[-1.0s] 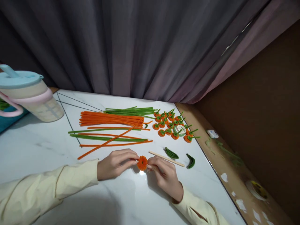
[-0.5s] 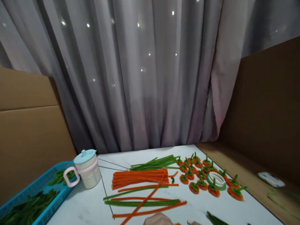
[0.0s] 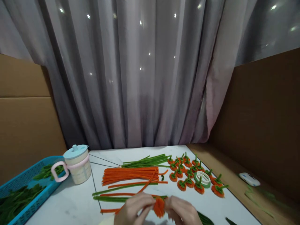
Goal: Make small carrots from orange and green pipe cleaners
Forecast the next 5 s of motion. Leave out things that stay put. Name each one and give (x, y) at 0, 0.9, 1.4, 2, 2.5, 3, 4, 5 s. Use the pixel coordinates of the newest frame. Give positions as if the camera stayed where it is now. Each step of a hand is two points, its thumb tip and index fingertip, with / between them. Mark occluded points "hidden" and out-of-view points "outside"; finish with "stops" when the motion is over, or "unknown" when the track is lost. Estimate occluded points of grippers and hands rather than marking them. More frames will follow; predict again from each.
orange pipe cleaner carrot with green stem: (159, 207) (149, 191) (148, 190) (148, 197) (150, 197) (151, 186) (149, 184) (149, 182)
left hand: (152, 204)/(157, 201) (151, 197)/(156, 188) (153, 199)/(158, 180) (154, 213)/(158, 191) (157, 207)/(157, 202) (154, 178)/(162, 192) (150, 172)/(150, 197) (151, 172)/(149, 187)
right hand: (168, 205)/(166, 218) (165, 188)/(157, 198) (162, 189)/(153, 191) (157, 197)/(149, 202) (155, 195)/(152, 202) (156, 182)/(153, 183) (160, 183)/(153, 183) (156, 184)/(156, 188)

